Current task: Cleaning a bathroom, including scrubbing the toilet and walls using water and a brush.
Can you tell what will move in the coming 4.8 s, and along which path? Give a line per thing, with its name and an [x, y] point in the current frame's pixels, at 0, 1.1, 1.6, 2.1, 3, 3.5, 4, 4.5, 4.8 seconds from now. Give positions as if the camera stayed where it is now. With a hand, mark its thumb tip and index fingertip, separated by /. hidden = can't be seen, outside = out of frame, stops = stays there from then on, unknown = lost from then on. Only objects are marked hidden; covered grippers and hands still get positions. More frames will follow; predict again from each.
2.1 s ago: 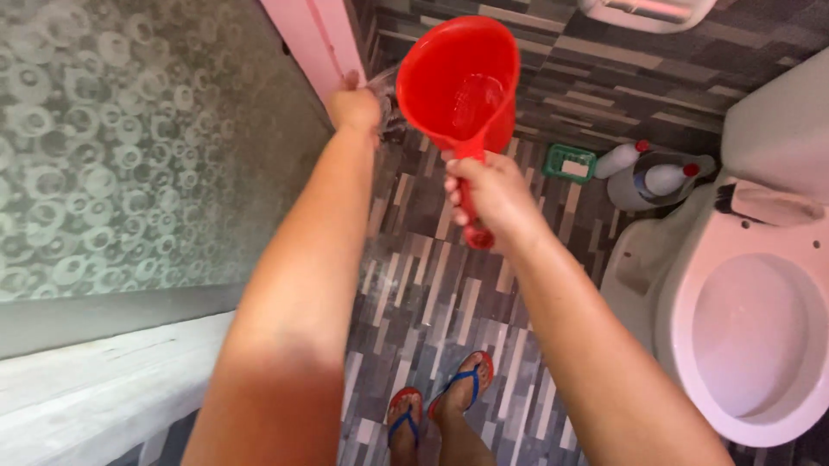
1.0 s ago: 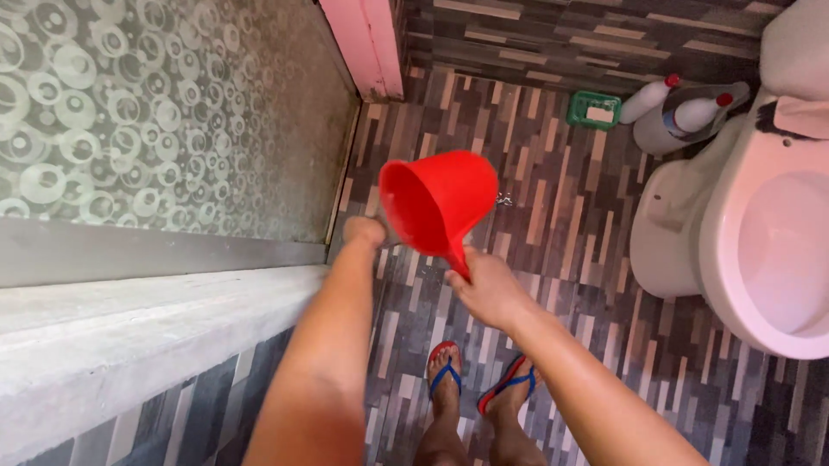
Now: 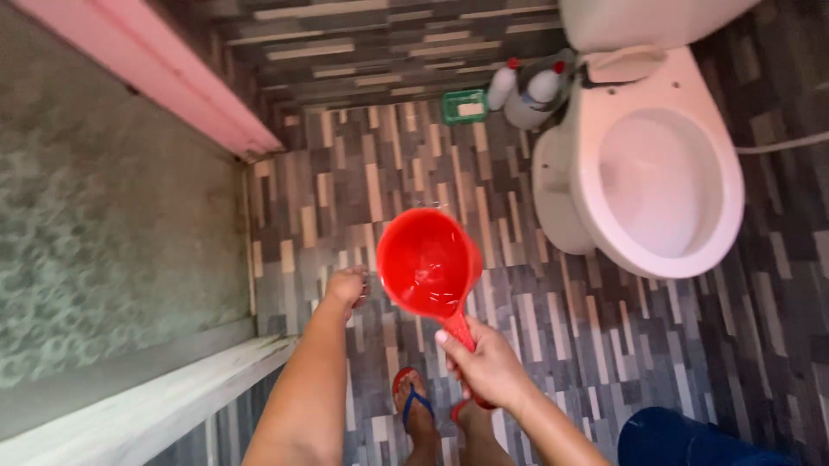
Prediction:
red plastic water dipper: [429, 267] [376, 229] [460, 160] [515, 248] [588, 394] outside outside outside outside
left hand: [364, 277]/[371, 268] [318, 229]/[332, 220] [343, 237]/[356, 232] [396, 253]/[409, 253] [558, 369]/[563, 364] outside [591, 455]/[589, 454] [569, 443]/[567, 442] [580, 451]/[580, 449]
right hand: [441, 335]/[444, 340] [392, 252]/[377, 277] [487, 185]/[479, 184] [521, 270]/[500, 288] [568, 419]/[550, 418] outside outside outside outside

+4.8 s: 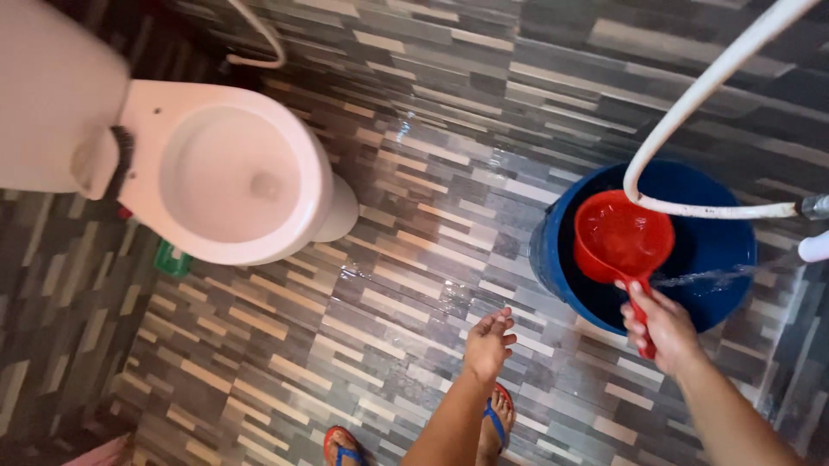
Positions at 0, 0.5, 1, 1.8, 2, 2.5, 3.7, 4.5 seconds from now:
red plastic water dipper: [622, 241] [560, 290] [405, 336] [331, 293] [334, 341] [220, 415] [283, 381] [312, 263]
left hand: [503, 318]/[511, 312] [431, 315]/[439, 307] [332, 319]/[338, 307] [291, 260]/[291, 244] [303, 324]/[297, 305] [195, 436]/[213, 414] [250, 429]/[262, 417] [291, 290]/[307, 283]
right hand: [633, 285]/[615, 286] [570, 371]/[560, 358] [448, 401]/[446, 381] [345, 360]/[355, 355] [357, 405]/[367, 386] [225, 457]/[239, 451] [306, 417]/[308, 417] [317, 301]/[321, 302]

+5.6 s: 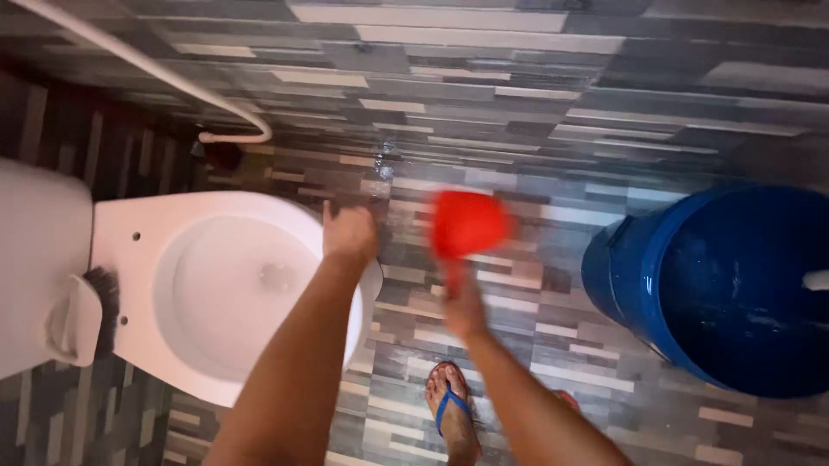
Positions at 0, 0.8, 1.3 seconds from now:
red plastic water dipper: [468, 227] [652, 278] [706, 291]
left hand: [369, 218]/[374, 225] [464, 256]/[451, 237] [501, 293]/[494, 280]
right hand: [449, 289]/[453, 274] [617, 380]/[635, 351] [697, 362]/[684, 356]

